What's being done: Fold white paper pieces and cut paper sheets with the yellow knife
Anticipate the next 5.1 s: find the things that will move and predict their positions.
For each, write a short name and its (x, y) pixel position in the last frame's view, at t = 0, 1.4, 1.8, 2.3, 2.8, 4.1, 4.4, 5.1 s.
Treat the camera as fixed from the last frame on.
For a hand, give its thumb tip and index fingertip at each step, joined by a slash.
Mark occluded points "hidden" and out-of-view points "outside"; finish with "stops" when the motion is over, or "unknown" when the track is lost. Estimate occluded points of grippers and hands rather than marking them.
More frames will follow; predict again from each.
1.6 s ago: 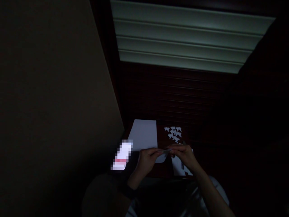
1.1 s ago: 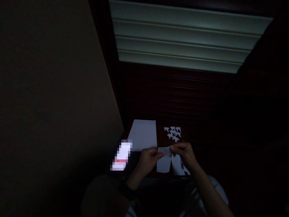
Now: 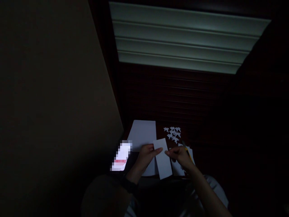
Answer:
folded white paper sheet: (163, 159) (164, 158) (166, 159) (168, 158) (165, 158) (161, 157) (159, 157) (157, 156)
right hand: (168, 152)/(170, 159) (171, 156)/(171, 162) (172, 156)/(170, 160) (170, 156)/(170, 160) (168, 154)/(171, 161) (169, 152)/(173, 160) (170, 153)/(176, 163) (167, 152)/(167, 158)

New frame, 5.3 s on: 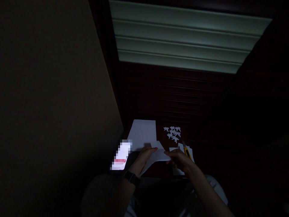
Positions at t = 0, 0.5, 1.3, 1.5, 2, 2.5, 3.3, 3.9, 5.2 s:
folded white paper sheet: (157, 155) (156, 156) (154, 157) (155, 157) (161, 162) (162, 155) (163, 157) (164, 160) (163, 161)
left hand: (158, 149)/(158, 149) (158, 148)/(157, 149) (156, 147)/(158, 147) (156, 147)/(158, 147) (164, 155)/(165, 155) (161, 153)/(160, 159) (163, 155)/(161, 161) unknown
right hand: (167, 153)/(168, 158) (167, 154)/(168, 160) (167, 159)/(168, 165) (166, 163)/(168, 166) (166, 155)/(169, 156) (169, 153)/(170, 154) (171, 150)/(171, 150) (170, 148)/(171, 150) (170, 149)/(171, 154)

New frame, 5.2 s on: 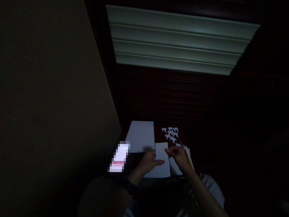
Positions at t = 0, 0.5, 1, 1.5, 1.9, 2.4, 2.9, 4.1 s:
folded white paper sheet: (161, 162) (161, 164) (161, 164) (158, 161) (157, 164) (156, 164) (153, 162) (164, 168)
left hand: (165, 162)/(165, 156) (163, 155)/(164, 154) (161, 152)/(159, 157) (156, 147)/(157, 150) (156, 149)/(157, 147) (157, 148)/(156, 146) (153, 145)/(151, 143) (153, 145)/(155, 145)
right hand: (167, 150)/(168, 154) (167, 151)/(169, 155) (167, 151)/(169, 158) (165, 152)/(171, 160) (164, 153)/(170, 162) (163, 155)/(169, 163) (164, 157)/(168, 165) (167, 159)/(170, 163)

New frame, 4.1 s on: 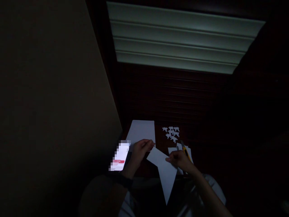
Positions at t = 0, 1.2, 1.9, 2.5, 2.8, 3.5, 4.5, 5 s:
folded white paper sheet: (164, 167) (166, 162) (164, 162) (161, 161) (162, 163) (169, 154) (164, 161) (152, 144)
left hand: (154, 144)/(156, 144) (161, 156)/(162, 155) (155, 150)/(157, 152) (158, 153)/(160, 155) (161, 156)/(162, 159) (152, 151)/(154, 150) (157, 150)/(157, 152) (142, 145)/(144, 143)
right hand: (167, 159)/(170, 162) (170, 155)/(171, 157) (176, 154)/(174, 156) (168, 152)/(172, 157) (168, 152)/(168, 156) (179, 144)/(178, 149) (175, 153)/(171, 155) (188, 148)/(187, 148)

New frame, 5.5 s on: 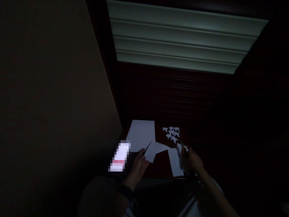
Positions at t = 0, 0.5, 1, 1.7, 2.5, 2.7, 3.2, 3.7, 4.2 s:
folded white paper sheet: (154, 149) (152, 149) (152, 149) (154, 151) (157, 155) (156, 154) (155, 152) (156, 150) (158, 154)
yellow utility knife: (186, 153) (185, 150) (180, 147) (174, 150) (165, 155) (165, 157) (166, 161) (169, 159) (171, 161)
left hand: (147, 156)/(146, 149) (146, 156)/(146, 154) (146, 158)/(146, 155) (156, 164)/(152, 156) (160, 169)/(157, 161) (160, 169)/(157, 161) (162, 166)/(161, 163) (168, 166)/(172, 165) (166, 158)/(168, 151)
right hand: (186, 154)/(188, 151) (185, 153)/(187, 152) (185, 153)/(183, 150) (177, 156)/(177, 154) (171, 164)/(168, 158) (170, 166)/(167, 160) (171, 170)/(168, 163) (175, 167)/(171, 161) (174, 166)/(170, 158)

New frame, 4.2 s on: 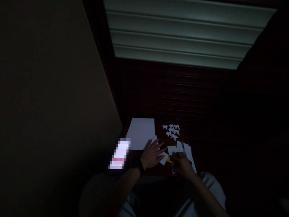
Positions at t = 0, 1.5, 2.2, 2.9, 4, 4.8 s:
folded white paper sheet: (158, 152) (154, 159) (153, 157) (153, 156) hidden hidden
yellow utility knife: (170, 160) (170, 163) (171, 164) (171, 164) (172, 165) (172, 167)
left hand: (166, 157)/(168, 150) (159, 157)/(158, 147) (165, 159)/(166, 150) (164, 159)/(166, 150) unknown
right hand: (174, 164)/(170, 156) (175, 166)/(170, 159) (177, 167)/(170, 161) (175, 167)/(170, 161) (175, 167)/(169, 162) (177, 170)/(171, 165)

